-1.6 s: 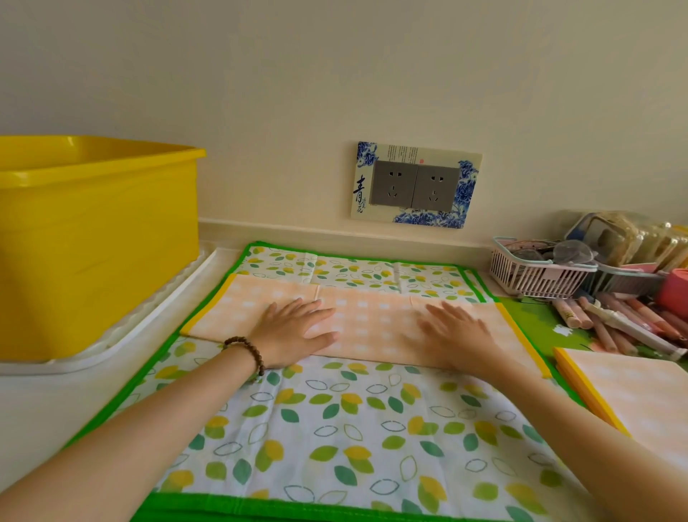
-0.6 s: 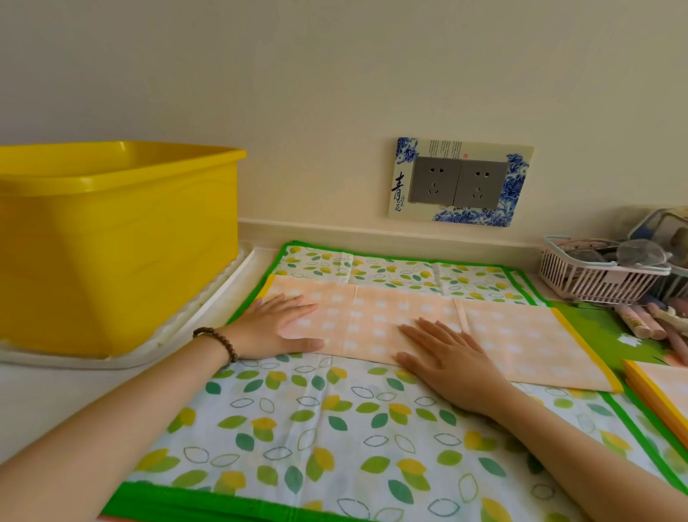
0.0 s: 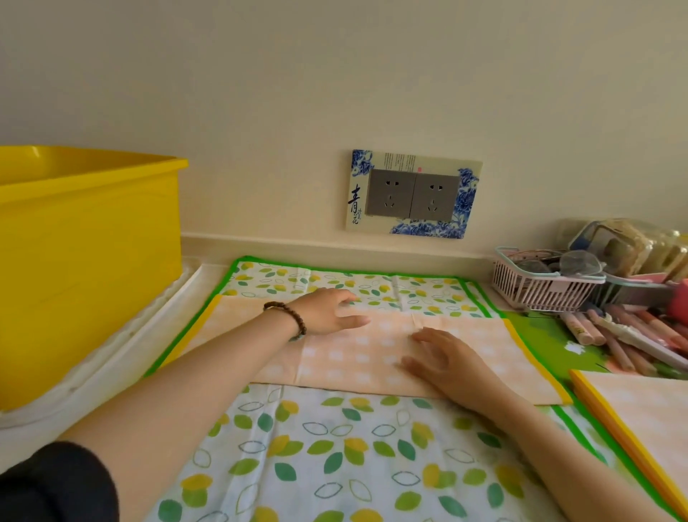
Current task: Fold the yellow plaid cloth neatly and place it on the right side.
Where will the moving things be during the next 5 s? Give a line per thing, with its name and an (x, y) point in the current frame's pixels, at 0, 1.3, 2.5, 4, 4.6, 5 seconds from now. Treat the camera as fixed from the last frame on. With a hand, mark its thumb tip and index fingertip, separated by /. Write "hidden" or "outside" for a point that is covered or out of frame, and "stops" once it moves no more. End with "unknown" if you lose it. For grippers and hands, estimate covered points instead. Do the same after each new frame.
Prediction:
yellow-edged peach plaid cloth: (363, 350) (366, 367) (372, 387) (365, 331) stops
left hand: (370, 319)/(357, 300) (321, 331)/(319, 318) outside/(330, 413) (347, 368)/(342, 331) (343, 374)/(335, 337) (348, 375)/(335, 337)
right hand: (400, 357)/(409, 333) (372, 374)/(370, 341) (469, 449)/(418, 425) (362, 350)/(355, 330) (366, 369)/(374, 332) (407, 365)/(400, 335)

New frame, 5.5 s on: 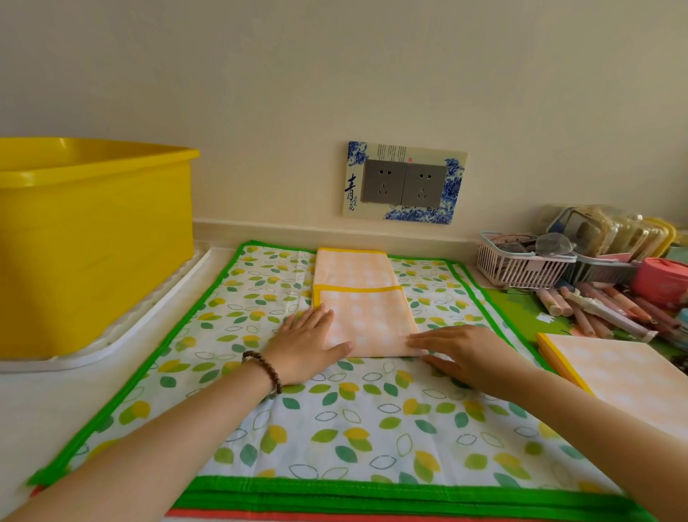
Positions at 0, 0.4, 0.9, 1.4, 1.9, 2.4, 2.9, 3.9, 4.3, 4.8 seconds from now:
yellow-edged peach plaid cloth: (360, 299) (360, 298) (364, 341) (368, 340) (367, 313) (367, 318) (363, 323) (370, 323) (370, 322) (367, 310)
left hand: (351, 342)/(334, 306) (359, 358)/(347, 318) (308, 354)/(358, 332) (323, 366)/(344, 353) (325, 340)/(316, 315) (336, 310)/(335, 290) (336, 313)/(335, 292) (338, 314)/(335, 292) (344, 316)/(336, 292) (341, 305)/(332, 283)
right hand: (420, 357)/(403, 342) (424, 341)/(413, 329) (429, 398)/(412, 365) (416, 370)/(402, 359) (400, 332)/(413, 320) (348, 306)/(349, 284) (376, 319)/(383, 298) (391, 307)/(406, 289) (421, 316)/(426, 311) (394, 303)/(393, 300)

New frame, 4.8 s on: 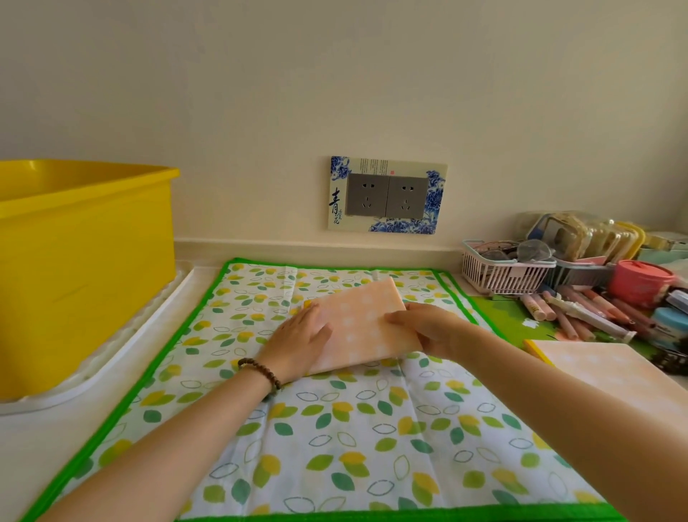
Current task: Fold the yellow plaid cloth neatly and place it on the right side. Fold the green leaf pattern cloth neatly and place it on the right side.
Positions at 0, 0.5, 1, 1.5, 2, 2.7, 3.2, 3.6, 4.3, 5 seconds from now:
yellow-edged peach plaid cloth: (357, 326) (475, 277) (624, 344) (624, 388) (620, 391) (609, 376) stops
green leaf pattern cloth: (339, 384) (339, 384) (339, 384) (339, 384) (339, 384) (339, 384) (338, 377) (333, 378) (331, 338) (331, 325)
left hand: (331, 322)/(320, 300) (406, 271)/(421, 302) (571, 337)/(568, 340) (582, 375)/(565, 382) (585, 375)/(557, 381) (445, 429)/(430, 360) outside/(336, 420) (307, 485)/(323, 451) (313, 304)/(309, 292) (322, 351)/(314, 322)
right hand: (383, 317)/(382, 314) (512, 265)/(502, 256) (676, 344)/(658, 332) (676, 391)/(659, 372) (673, 386)/(661, 368) (460, 407)/(445, 361) outside/(352, 437) (388, 486)/(376, 464) (366, 312)/(365, 311) (326, 325)/(323, 315)

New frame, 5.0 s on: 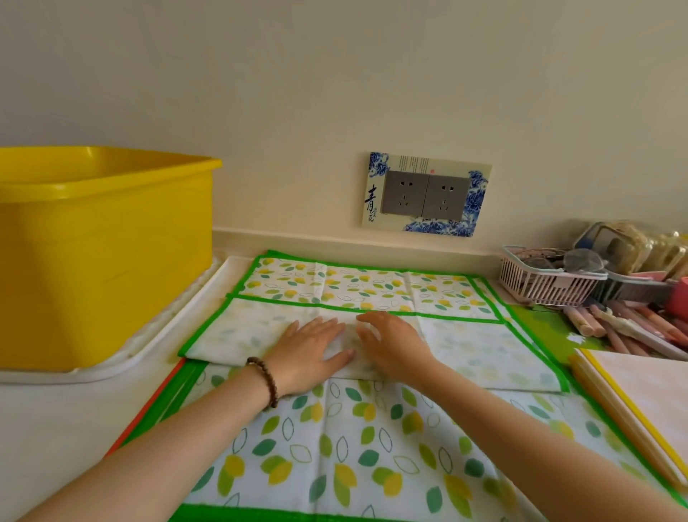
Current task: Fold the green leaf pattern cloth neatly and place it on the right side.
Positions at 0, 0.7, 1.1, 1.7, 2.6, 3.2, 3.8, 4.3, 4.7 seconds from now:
green leaf pattern cloth: (363, 323) (366, 324) (364, 323) (365, 322) (364, 320) (367, 318) (373, 340) stops
left hand: (354, 349)/(346, 319) (359, 359)/(343, 319) (364, 365)/(345, 320) (367, 373)/(355, 325) (292, 365)/(294, 327) (327, 360)/(332, 352) (326, 345)/(329, 349) (352, 321)/(360, 310) (361, 338)/(355, 319)
right hand: (359, 323)/(356, 313) (400, 341)/(402, 318) (472, 346)/(476, 325) (370, 366)/(366, 335) (372, 365)/(367, 336) (416, 384)/(397, 363) (442, 359)/(426, 354) (420, 316)/(419, 315) (413, 312)/(409, 311)

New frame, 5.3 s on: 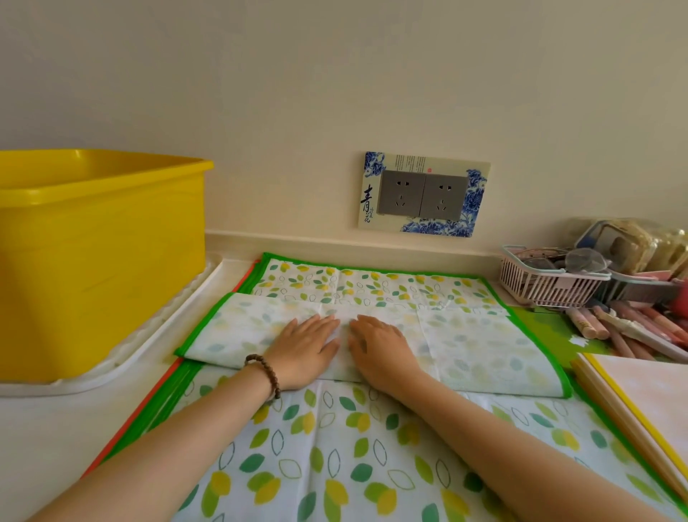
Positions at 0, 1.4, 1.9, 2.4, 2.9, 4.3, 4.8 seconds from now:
green leaf pattern cloth: (371, 340) (372, 341) (369, 343) (369, 341) (368, 344) (387, 370) (388, 381)
left hand: (338, 336)/(340, 315) (355, 352)/(349, 322) (327, 353)/(318, 319) (307, 314)/(283, 304) (392, 313)/(359, 312) (345, 328)/(324, 304) (337, 472)/(352, 389)
right hand: (354, 331)/(350, 318) (383, 354)/(387, 325) (381, 360)/(387, 327) (381, 357)/(387, 325) (425, 330)/(429, 321) (427, 345)/(432, 323) (476, 426)/(441, 400)

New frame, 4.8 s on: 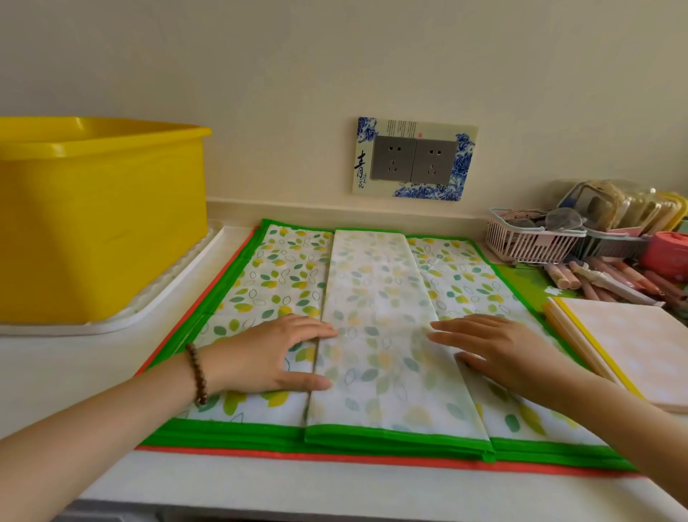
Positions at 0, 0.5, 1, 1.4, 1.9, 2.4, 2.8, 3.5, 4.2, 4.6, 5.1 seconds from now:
green leaf pattern cloth: (378, 317) (375, 316) (391, 283) (378, 284) (375, 275) (373, 277) (374, 277) (377, 276) (388, 314) (391, 334) (404, 282)
left hand: (334, 385)/(347, 326) (320, 432)/(340, 332) (311, 283)/(333, 311) (341, 313)/(333, 303) (365, 303)/(360, 275) (358, 310)/(351, 283) (358, 311)/(351, 283) (376, 322)/(355, 284) (309, 333)/(373, 312) (338, 369)/(382, 329) (353, 312)/(351, 310)
right hand: (453, 353)/(425, 333) (447, 363)/(418, 344) (438, 308)/(429, 313) (423, 298)/(427, 308) (374, 295)/(370, 276) (372, 311)/(376, 285) (414, 314)/(416, 287) (430, 325)/(409, 307) (459, 384)/(436, 350) (454, 371)/(409, 342) (441, 302)/(439, 321)

